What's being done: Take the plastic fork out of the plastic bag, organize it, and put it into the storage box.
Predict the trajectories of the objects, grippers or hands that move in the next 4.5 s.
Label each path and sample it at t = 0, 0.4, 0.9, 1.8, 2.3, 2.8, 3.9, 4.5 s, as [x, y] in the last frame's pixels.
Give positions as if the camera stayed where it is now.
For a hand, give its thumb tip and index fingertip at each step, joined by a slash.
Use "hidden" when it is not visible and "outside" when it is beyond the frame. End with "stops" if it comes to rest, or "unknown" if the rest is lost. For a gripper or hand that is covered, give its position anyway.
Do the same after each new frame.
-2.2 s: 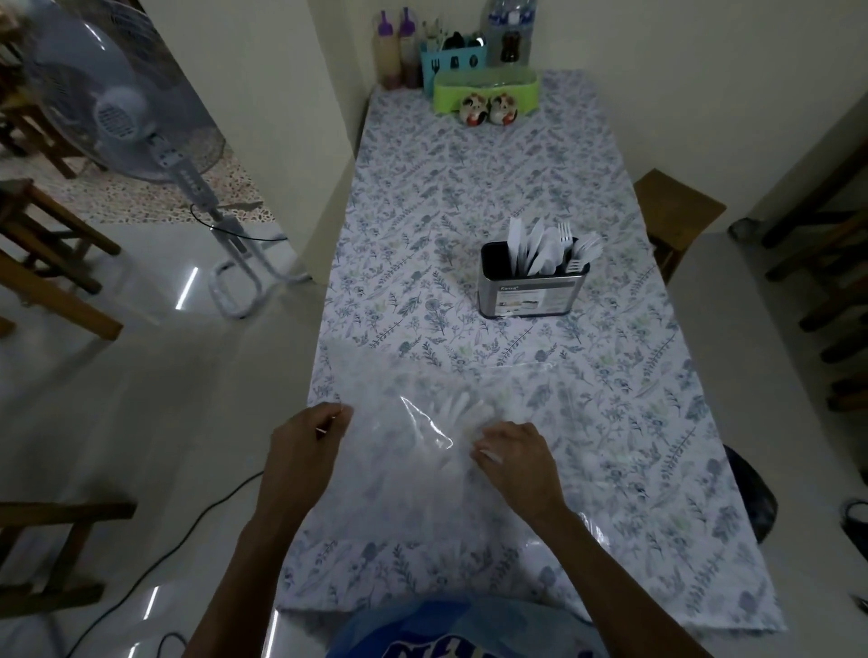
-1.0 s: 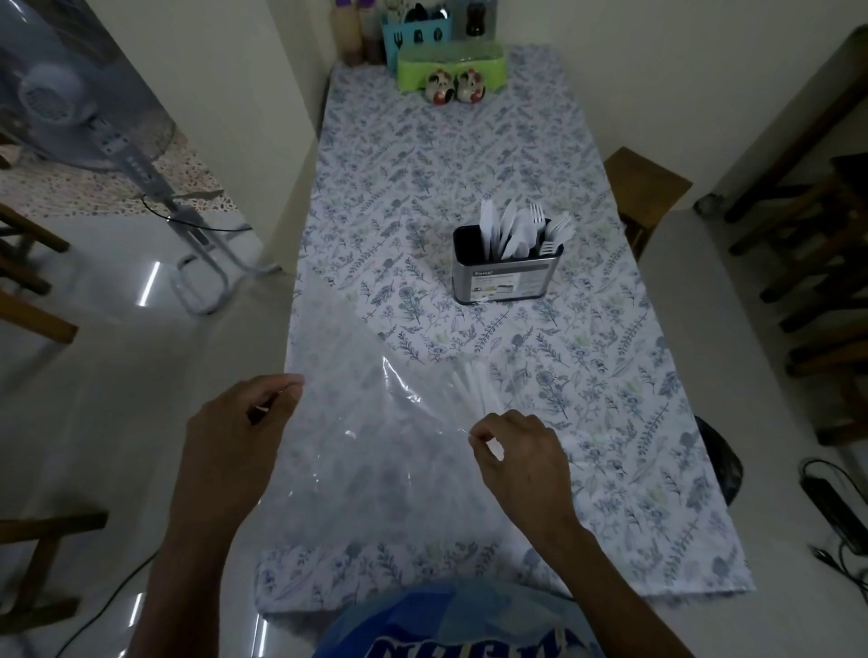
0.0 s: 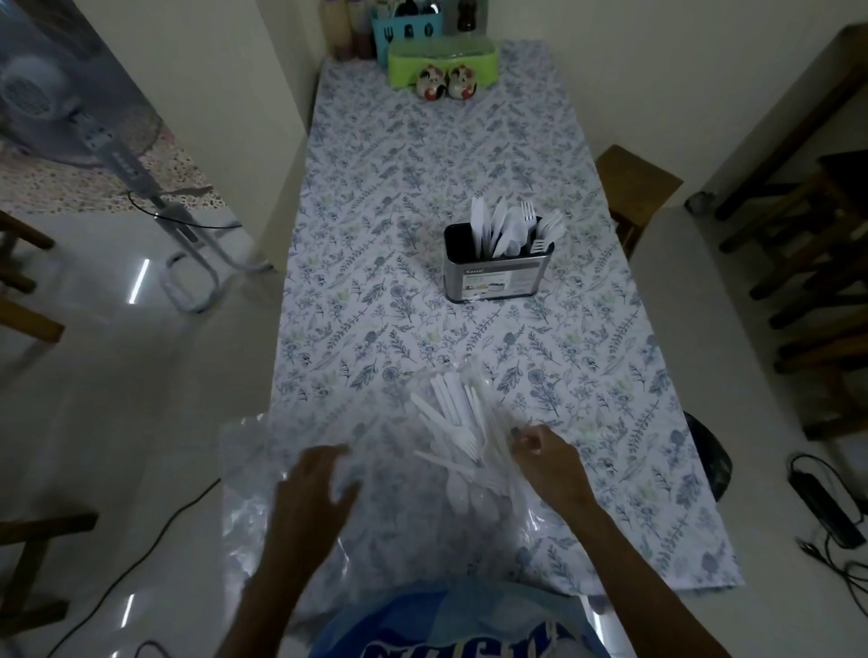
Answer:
clear plastic bag: [373, 495] [366, 479] [373, 466] [374, 458] [374, 457] [381, 441] [366, 385] [347, 387]
pile of white plastic cutlery: [464, 441] [464, 441] [485, 407] [475, 400] [476, 396] [493, 395] [566, 424] [545, 430]
left hand: [353, 490]/[341, 455] [431, 471]/[428, 447] [454, 417]/[446, 445] [444, 424]/[441, 442] [459, 427]/[450, 438] [457, 417]/[458, 410] [413, 451]/[414, 386] [406, 462]/[414, 420]
right hand: [512, 439]/[520, 437] [500, 444]/[498, 437] [490, 441]/[483, 426] [455, 435]/[504, 394] [474, 439]/[507, 395] [508, 434]/[530, 394] [480, 405]/[491, 383] [441, 402]/[449, 383]

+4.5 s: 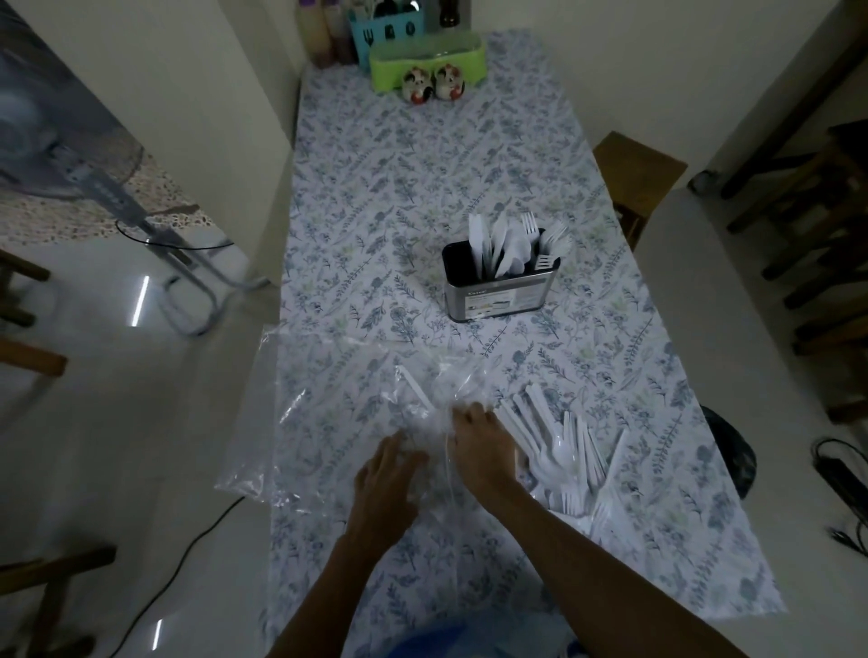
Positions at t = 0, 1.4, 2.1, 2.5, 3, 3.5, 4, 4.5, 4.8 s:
clear plastic bag: [353, 427] [374, 394] [387, 391] stops
pile of white plastic cutlery: [563, 454] [563, 454] [605, 453] [657, 451] [787, 523] stops
bunch of white plastic spoons: hidden hidden hidden hidden [590, 465] [571, 457] [553, 451] [534, 443] [562, 421]
left hand: [420, 501]/[425, 454] [438, 459]/[429, 416] [603, 546]/[552, 464] [582, 499]/[536, 450] [589, 468]/[570, 438] [578, 447]/[557, 428] [553, 435]/[556, 448] [541, 419]/[554, 438] [570, 405]/[564, 421]
right hand: [452, 434]/[459, 412] [633, 484]/[645, 477] [581, 461]/[578, 434] [597, 454]/[628, 468] [597, 465]/[599, 462] [617, 448]/[619, 447] [598, 441]/[597, 420] [610, 409]/[613, 414] [598, 420]/[591, 413]

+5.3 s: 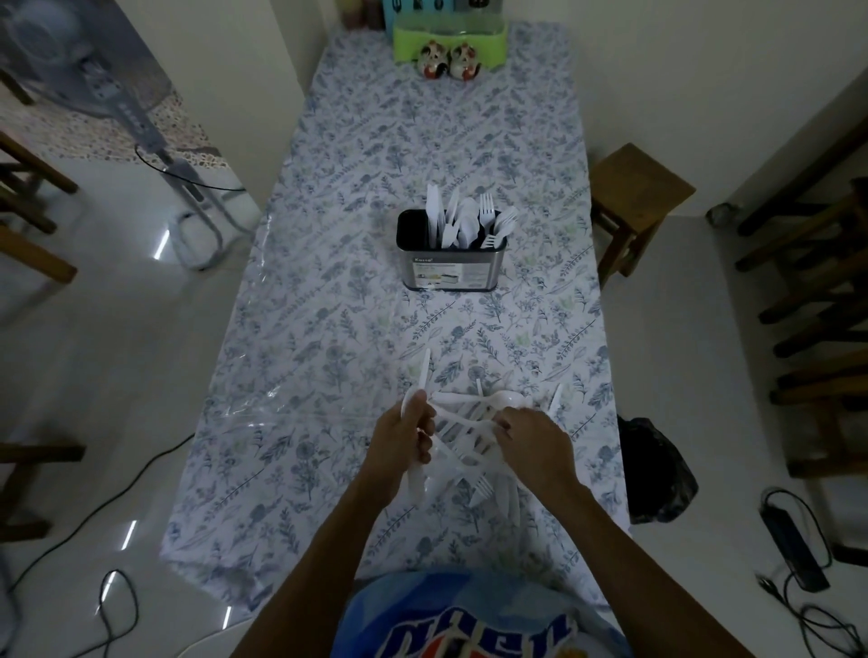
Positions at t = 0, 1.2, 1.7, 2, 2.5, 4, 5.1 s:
bunch of white plastic spoons: [412, 441] [416, 436] [439, 435] [424, 451] [424, 397] [415, 426] [415, 416]
left hand: [425, 395]/[436, 417] [430, 405]/[439, 394] [470, 393]/[468, 408] [425, 385]/[450, 412] [455, 363]/[449, 382] [420, 359]/[445, 385] [426, 363]/[433, 362]
right hand: [497, 422]/[500, 424] [507, 442]/[512, 434] [476, 407]/[472, 399] [509, 404]/[518, 394] [510, 385]/[495, 370] [448, 380]/[453, 356] [445, 362]/[460, 360]

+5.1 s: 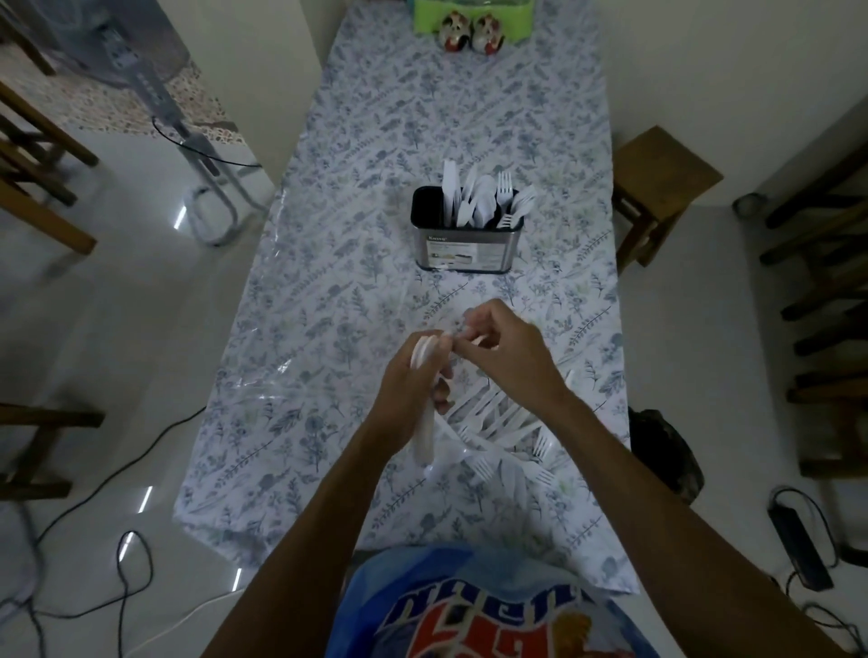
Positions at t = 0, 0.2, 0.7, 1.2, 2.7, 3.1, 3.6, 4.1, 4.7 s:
bunch of white plastic spoons: [423, 393] [399, 417] [386, 442] [402, 458] [405, 436] [386, 458] [415, 444] [367, 461] [428, 432]
left hand: [437, 341]/[443, 340] [403, 376]/[401, 361] [389, 389]/[390, 391] [405, 405]/[409, 403] [402, 395]/[390, 385] [383, 413]/[368, 412] [414, 396]/[405, 393] [359, 417]/[357, 418] [406, 366]/[432, 380]
right hand: [456, 341]/[471, 339] [458, 426]/[470, 420] [449, 446]/[460, 444] [403, 458]/[417, 456] [449, 399]/[457, 409] [490, 421]/[492, 410] [455, 402]/[459, 411] [436, 443]/[428, 439] [425, 404]/[439, 411]

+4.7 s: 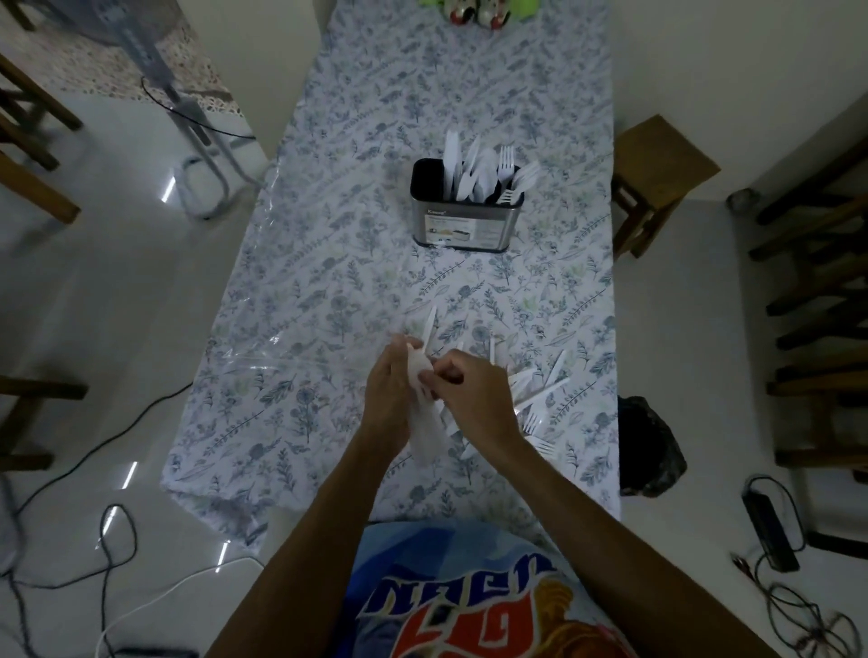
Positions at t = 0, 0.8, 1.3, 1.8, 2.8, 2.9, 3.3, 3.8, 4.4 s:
bunch of white plastic spoons: [422, 402] [442, 423] [448, 414] [475, 394] [478, 371] [478, 370] [478, 344] [499, 153] [493, 159]
left hand: [403, 335]/[427, 351] [445, 360]/[490, 404] [461, 365]/[471, 428] [503, 441]/[499, 398] [486, 401]/[462, 368] [484, 404]/[463, 354] [496, 372]/[467, 328] [430, 344]/[410, 315] [444, 327]/[437, 311]
right hand: [420, 374]/[434, 381] [453, 408]/[450, 379] [465, 390]/[463, 373] [472, 413]/[463, 380] [453, 398]/[458, 383] [452, 394]/[459, 389] [459, 365]/[464, 360] [482, 170]/[491, 167] [480, 164]/[492, 168]

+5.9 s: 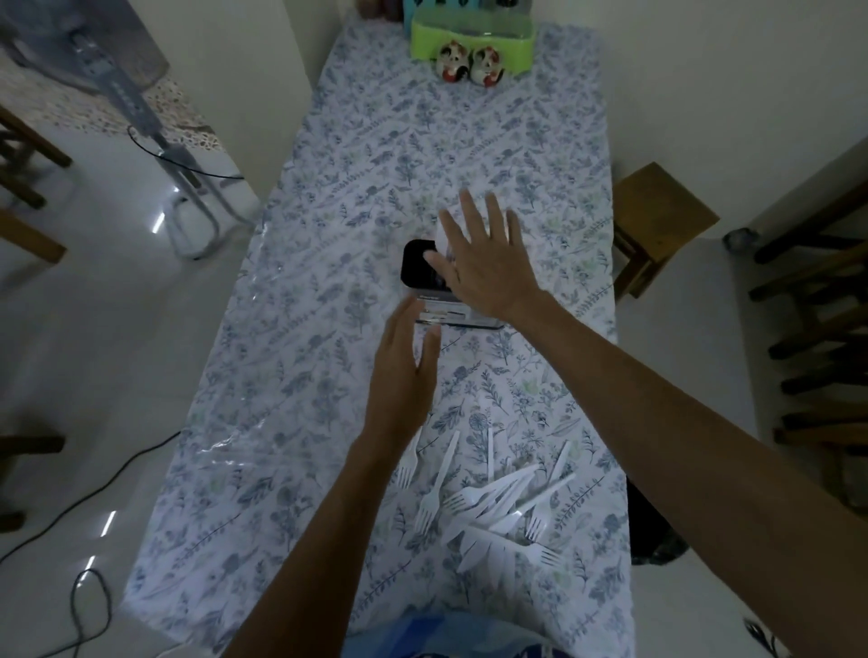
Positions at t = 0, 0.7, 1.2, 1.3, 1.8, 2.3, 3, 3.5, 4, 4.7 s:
bunch of white plastic forks: hidden hidden [404, 512] [400, 503] [332, 498] [381, 476] [350, 492] [401, 517] [404, 532] [427, 529]
left hand: [432, 329]/[417, 301] [416, 458]/[409, 439] [394, 508]/[378, 493] [403, 506]/[376, 489] [338, 459]/[348, 464] [385, 446]/[400, 471] [386, 461]/[380, 464] [404, 480]/[407, 476] [431, 477]/[438, 490] [439, 484]/[438, 485]
right hand: [433, 261]/[453, 217] [464, 486]/[451, 460] [442, 505]/[443, 493] [429, 506]/[437, 497] [427, 479]/[412, 463] [375, 482]/[386, 480] [472, 483]/[478, 479] [517, 547]/[524, 534] [455, 543]/[451, 532] [532, 519]/[545, 517]

